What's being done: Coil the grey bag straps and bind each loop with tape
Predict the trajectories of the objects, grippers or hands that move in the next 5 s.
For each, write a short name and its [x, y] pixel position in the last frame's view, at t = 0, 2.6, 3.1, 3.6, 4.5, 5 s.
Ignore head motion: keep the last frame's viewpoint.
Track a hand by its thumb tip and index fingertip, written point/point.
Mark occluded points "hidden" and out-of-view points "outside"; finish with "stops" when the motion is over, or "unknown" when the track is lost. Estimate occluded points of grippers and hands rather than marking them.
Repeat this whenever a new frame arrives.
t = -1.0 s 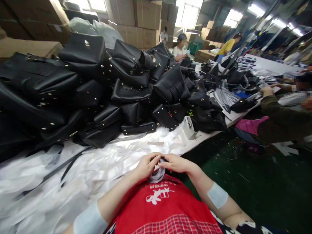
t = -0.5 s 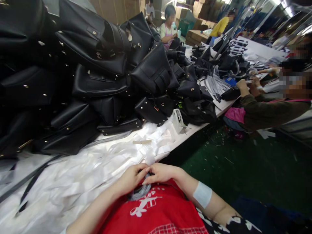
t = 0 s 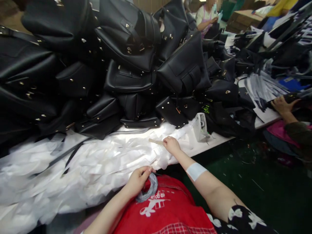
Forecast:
grey strap in plastic sleeve: [148, 187] [138, 185] [138, 193] [144, 184] [186, 150] [186, 151]
left hand: [153, 168]/[155, 173] [140, 178]/[143, 175] [141, 185]/[139, 178] [152, 181]/[154, 174] [188, 146]/[184, 145] [188, 146]/[185, 146]
right hand: [165, 143]/[164, 143] [141, 167]/[145, 167] [142, 180]/[145, 176] [154, 190]/[146, 178] [205, 144]/[203, 134] [209, 134]/[208, 136]

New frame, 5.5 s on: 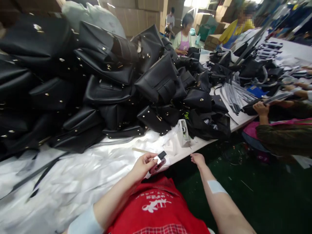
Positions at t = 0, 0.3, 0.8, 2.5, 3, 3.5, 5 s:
grey strap in plastic sleeve: [157, 163] [151, 166] [138, 169] hidden hidden hidden hidden
grey strap in plastic sleeve: [43, 175] [43, 175] [43, 175] hidden [97, 146] [96, 148] [140, 233]
left hand: [160, 159]/[159, 157] [154, 164]/[153, 160] [140, 169]/[142, 163] [155, 142]/[157, 142] [106, 147]/[105, 145] [103, 148]/[101, 146] outside
right hand: [189, 150]/[191, 154] [167, 157]/[166, 160] [141, 170]/[144, 176] unknown

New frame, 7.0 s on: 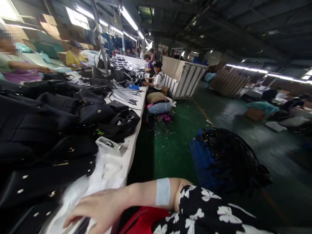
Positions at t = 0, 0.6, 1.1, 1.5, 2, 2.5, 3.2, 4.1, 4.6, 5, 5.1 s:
grey strap in plastic sleeve: [82, 226] outside outside outside outside outside outside outside outside outside outside

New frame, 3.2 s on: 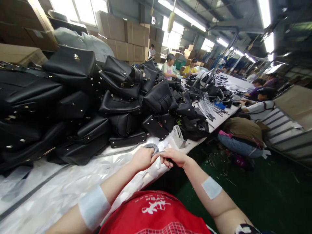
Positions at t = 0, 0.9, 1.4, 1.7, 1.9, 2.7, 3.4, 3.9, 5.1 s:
grey strap in plastic sleeve: [152, 150] [154, 155] [152, 158] [151, 195] [149, 198] [133, 203] [144, 192] [142, 189] [142, 190]
thin tan stick: [146, 154] [146, 154] [146, 154] [146, 154] [146, 154] [147, 151] [144, 159] [147, 175] hidden
left hand: [160, 154]/[153, 158] [147, 141]/[154, 153] [149, 146]/[152, 146] [153, 177]/[156, 180] [152, 182]/[155, 186] [134, 187]/[138, 189] [146, 178]/[151, 178] [144, 177]/[148, 176] [143, 174]/[149, 176]
right hand: [160, 152]/[162, 162] [157, 152]/[154, 153] [154, 161]/[152, 159] [152, 188]/[148, 187] [151, 191]/[147, 193] [146, 153]/[145, 154] [153, 161]/[149, 160] [153, 177]/[148, 174] [151, 186]/[154, 188]

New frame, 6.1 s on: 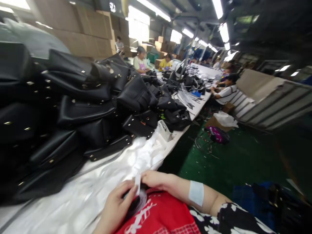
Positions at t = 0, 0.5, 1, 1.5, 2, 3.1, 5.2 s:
grey strap in plastic sleeve: [137, 199] [136, 195] [139, 196] [138, 190] [152, 160] [165, 146] [193, 110]
left hand: [138, 189]/[140, 191] [136, 188]/[138, 192] [140, 189]/[133, 188] [141, 179]/[141, 173] [155, 152]/[153, 152] [166, 140]/[162, 144] unknown
right hand: [135, 179]/[136, 187] [137, 181]/[137, 189] [138, 187]/[142, 189] [149, 183]/[137, 176] [161, 157]/[154, 151] unknown

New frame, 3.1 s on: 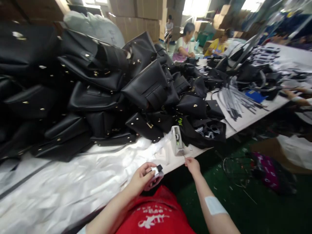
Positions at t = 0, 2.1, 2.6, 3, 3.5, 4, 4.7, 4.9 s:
grey strap in plastic sleeve: [154, 177] [231, 130] hidden hidden hidden hidden hidden hidden
grey strap in plastic sleeve: [27, 179] [27, 179] [27, 179] [104, 157] [108, 156] [165, 175] [157, 203] [165, 191]

